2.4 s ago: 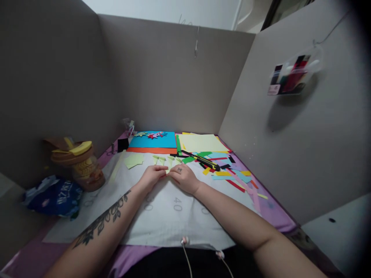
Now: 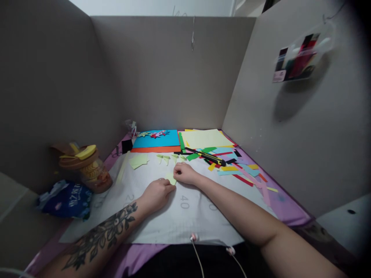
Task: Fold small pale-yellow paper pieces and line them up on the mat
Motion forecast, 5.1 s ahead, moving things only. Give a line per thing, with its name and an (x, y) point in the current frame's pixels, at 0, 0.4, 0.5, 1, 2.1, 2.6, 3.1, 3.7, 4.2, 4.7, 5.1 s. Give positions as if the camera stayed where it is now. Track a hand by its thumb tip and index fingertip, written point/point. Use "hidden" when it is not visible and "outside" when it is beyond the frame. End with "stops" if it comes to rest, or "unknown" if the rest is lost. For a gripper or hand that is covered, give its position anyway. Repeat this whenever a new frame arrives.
right hand: (176, 175)/(175, 177) (176, 175)/(175, 177) (176, 175)/(175, 177) (176, 176)/(175, 177) (177, 172)/(179, 171) (179, 186)/(173, 186) (181, 185)/(174, 187) (180, 190)/(174, 191) stops

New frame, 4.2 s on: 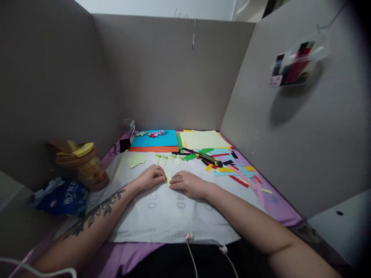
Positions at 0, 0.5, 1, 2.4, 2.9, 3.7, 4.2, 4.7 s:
pale-yellow folded paper piece: (169, 178) (170, 178) (170, 179) hidden (169, 177) (169, 176) (168, 178) (171, 165)
left hand: (166, 178)/(165, 180) (169, 177)/(167, 179) (168, 177)/(167, 180) (186, 215)/(192, 213) unknown

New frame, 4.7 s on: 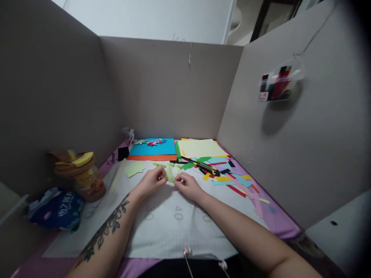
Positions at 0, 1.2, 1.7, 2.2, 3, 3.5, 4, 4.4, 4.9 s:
pale-yellow folded paper piece: (170, 175) (164, 168) (170, 166) (172, 169) (177, 166) (171, 169) (173, 169) (170, 169) (176, 167)
left hand: (165, 179)/(164, 178) (166, 173)/(163, 167) (168, 172)/(167, 169) (167, 171)/(167, 169) (169, 174)/(170, 171) (166, 172)/(168, 170) (167, 173)/(169, 173) (167, 171)/(164, 174) (169, 172)/(167, 171)
right hand: (176, 182)/(176, 183) (167, 175)/(170, 178) (168, 173)/(171, 173) (170, 172)/(172, 172) (174, 167)/(176, 167) (173, 167)/(174, 169) (174, 167)/(175, 169) (171, 170)/(172, 171) (172, 170)/(174, 169)

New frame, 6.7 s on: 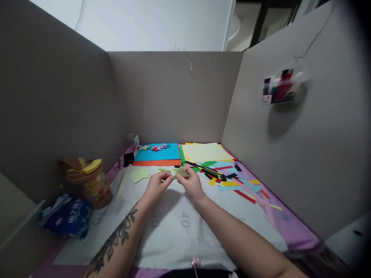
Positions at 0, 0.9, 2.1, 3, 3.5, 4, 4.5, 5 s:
pale-yellow folded paper piece: (181, 172) (180, 174) (174, 172) (172, 173) (171, 172) (171, 174) stops

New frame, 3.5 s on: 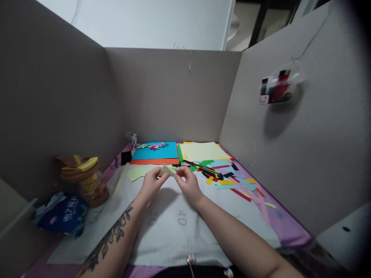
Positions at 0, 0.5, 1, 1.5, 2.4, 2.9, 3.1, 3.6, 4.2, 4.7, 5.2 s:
left hand: (168, 174)/(167, 176) (168, 175)/(168, 177) (169, 176)/(168, 178) (171, 178)/(168, 177) (171, 179)/(169, 172) (171, 181)/(172, 172) (171, 179)/(171, 173) (167, 175)/(162, 167) (172, 178)/(168, 170) (171, 179)/(170, 181) (167, 179)/(168, 177)

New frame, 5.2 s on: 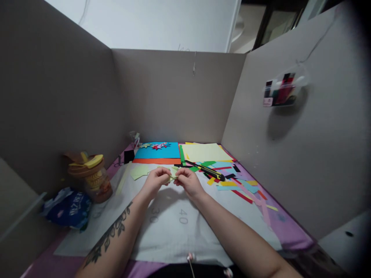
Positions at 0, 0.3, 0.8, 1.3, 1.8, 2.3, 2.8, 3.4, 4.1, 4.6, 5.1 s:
left hand: (169, 178)/(170, 176) (170, 177)/(171, 175) (171, 178)/(170, 174) (174, 180)/(171, 176) (167, 173)/(164, 171) (172, 184)/(174, 171) (171, 173)/(170, 177) (171, 174)/(173, 172) (174, 179)/(176, 179) (167, 173)/(166, 174) (171, 176)/(170, 176)
right hand: (178, 177)/(177, 175) (179, 176)/(178, 176) (184, 172)/(183, 175) (177, 177)/(175, 181) (184, 169)/(184, 172) (177, 174)/(178, 178) (178, 174)/(178, 178) (180, 174)/(179, 168) (179, 175)/(178, 176) (178, 171)/(178, 173) (177, 175)/(176, 174)

